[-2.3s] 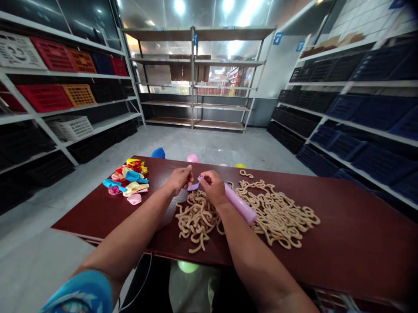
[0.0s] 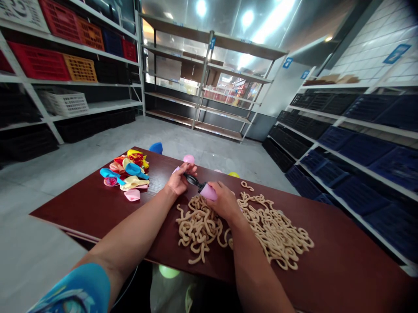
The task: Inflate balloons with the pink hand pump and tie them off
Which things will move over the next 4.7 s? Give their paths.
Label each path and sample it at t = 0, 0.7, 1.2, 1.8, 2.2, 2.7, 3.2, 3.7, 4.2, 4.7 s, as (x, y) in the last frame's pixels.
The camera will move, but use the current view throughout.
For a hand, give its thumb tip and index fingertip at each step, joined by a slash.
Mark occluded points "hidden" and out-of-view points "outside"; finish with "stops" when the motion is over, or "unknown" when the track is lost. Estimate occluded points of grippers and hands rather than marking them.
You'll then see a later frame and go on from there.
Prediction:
pink hand pump: (208, 192) (204, 185) (220, 178) (232, 189) (240, 186) (232, 187) (244, 187) (236, 188) (246, 188) (234, 187)
lilac balloon: (178, 170) (157, 165) (143, 97) (197, 119) (175, 76) (194, 121) (172, 52) (198, 126) (165, 71) (186, 126)
left hand: (187, 166)/(186, 164) (168, 150)/(171, 165) (165, 104)/(164, 118) (216, 134)/(211, 148) (203, 98)/(195, 115) (215, 132)/(209, 149) (207, 84)/(197, 106) (220, 136)/(215, 152) (200, 94)/(192, 114) (212, 136)/(207, 152)
right hand: (209, 199)/(208, 184) (205, 197)/(213, 183) (213, 193)/(218, 180) (218, 196)/(224, 189) (220, 193)/(227, 185) (217, 196)/(224, 189) (219, 193)/(225, 185) stops

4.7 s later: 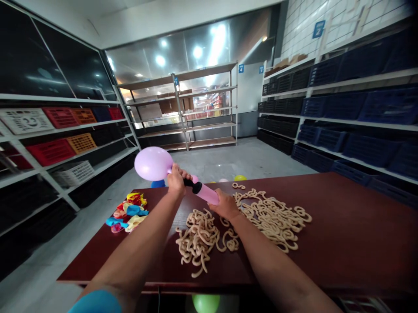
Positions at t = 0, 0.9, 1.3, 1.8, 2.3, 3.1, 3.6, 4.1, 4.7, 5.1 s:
lilac balloon: (153, 163) (153, 165) (102, 133) (150, 162) (103, 139) (84, 133) (150, 168) (89, 131) (148, 161) (84, 135)
left hand: (176, 162)/(178, 174) (177, 162)/(180, 174) (145, 142)/(147, 155) (178, 163)/(181, 175) (151, 147)/(153, 160) (144, 143)/(146, 156) (177, 166)/(180, 177) (148, 143)/(149, 157) (174, 160)/(175, 172) (149, 145)/(150, 159)

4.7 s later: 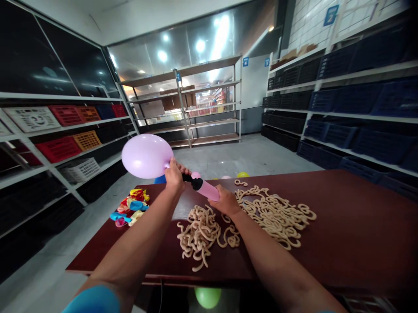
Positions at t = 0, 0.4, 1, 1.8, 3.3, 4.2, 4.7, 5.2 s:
pink hand pump: (207, 190) (211, 189) (209, 190) (209, 189) (208, 189) (206, 199) (231, 205) (200, 207)
lilac balloon: (148, 156) (83, 130) (144, 154) (153, 159) (94, 129) (157, 182) (179, 165) (197, 167)
left hand: (174, 155)/(175, 168) (149, 140)/(150, 155) (172, 156)/(171, 167) (180, 160)/(181, 172) (154, 147)/(156, 159) (181, 179)/(184, 186) (184, 192)/(181, 197) (196, 202)/(191, 204)
right hand: (211, 199)/(215, 190) (212, 198)/(215, 191) (211, 199)/(214, 191) (211, 200)/(215, 192) (212, 200)/(215, 192) (208, 205)/(200, 192) (224, 201)/(224, 192) unknown

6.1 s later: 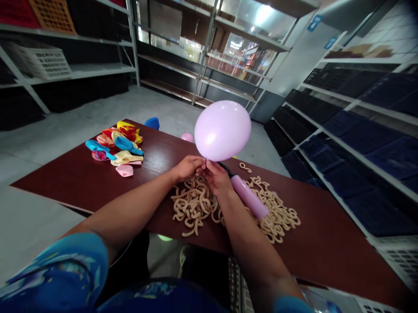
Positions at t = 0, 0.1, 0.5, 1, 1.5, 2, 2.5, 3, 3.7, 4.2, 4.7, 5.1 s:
lilac balloon: (222, 130) (218, 127) (214, 129) (208, 133) (213, 138) (179, 119) (230, 135) (213, 123) (204, 137) (222, 125) (232, 133) (209, 133)
beige elastic band: hidden hidden (204, 173) (208, 164) (210, 162) (178, 156) (201, 162) (203, 154) (195, 154) (195, 154) (193, 150) (195, 156)
left hand: (206, 158)/(203, 166) (201, 153)/(199, 159) (194, 145)/(195, 152) (202, 152)/(204, 159) (203, 154)/(201, 163) (177, 138)/(177, 146) (202, 152)/(203, 163) (200, 158)/(197, 164) (197, 155)/(193, 157) (200, 158)/(191, 161) (196, 150)/(191, 155) (194, 150)/(194, 160)
right hand: (207, 162)/(205, 163) (203, 167)/(203, 168) (205, 172)/(204, 174) (218, 160)/(218, 163) (220, 159)/(220, 161) (221, 175)/(216, 178) (200, 168)/(201, 163) (207, 143)/(205, 150) (203, 159)/(200, 164) (203, 156)/(192, 154) unknown

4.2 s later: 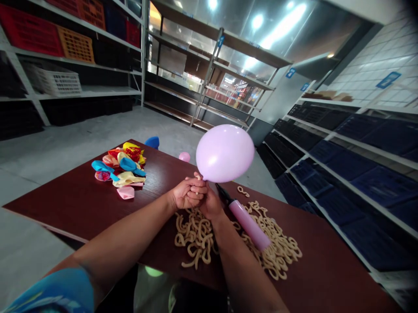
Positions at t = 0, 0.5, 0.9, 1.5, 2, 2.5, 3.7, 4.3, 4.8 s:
lilac balloon: (225, 154) (233, 162) (211, 159) (212, 163) (205, 160) (206, 156) (197, 165) (206, 159) (213, 154)
beige elastic band: (199, 179) (196, 174) (197, 180) (200, 181) (204, 184) (204, 184) (208, 190) (204, 181) (206, 171)
left hand: (203, 183)/(194, 186) (199, 175)/(195, 180) (196, 174)/(195, 184) (199, 180)/(200, 187) (205, 180)/(205, 191) (203, 181)/(203, 188) (209, 194)/(202, 199) (200, 177)/(197, 185) (208, 175)/(201, 168)

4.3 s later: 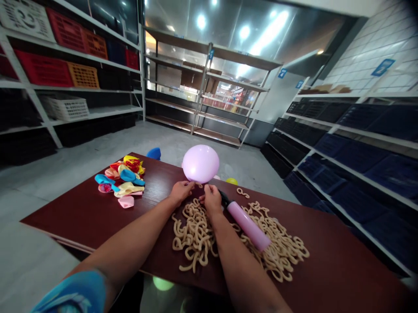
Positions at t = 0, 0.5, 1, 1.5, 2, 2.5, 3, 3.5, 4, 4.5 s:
pink hand pump: (245, 223) (245, 223) (245, 223) (245, 223) (245, 223) (245, 223) (245, 223) (250, 217) (228, 209) (214, 210)
beige elastic band: (200, 185) (202, 175) hidden hidden hidden hidden hidden hidden hidden hidden
light blue balloon: (129, 177) (129, 177) (129, 177) (129, 177) (182, 186) (201, 187) (186, 185) (169, 182) stops
left hand: (195, 181)/(194, 189) (203, 179)/(198, 173) (144, 174)/(148, 173) (131, 171)/(129, 171) (179, 180)/(182, 180) (187, 178)/(186, 179) (197, 181)/(196, 196) (180, 174)/(184, 175) (179, 176)/(179, 172) (181, 175)/(181, 171)
right hand: (206, 185)/(205, 186) (208, 186)/(210, 179) (205, 187)/(207, 180) (204, 187)/(205, 180) (193, 192)/(195, 180) (203, 184)/(203, 184) (195, 190)/(196, 179) (216, 192)/(219, 186) (229, 220)/(233, 206) (214, 220)/(216, 203)

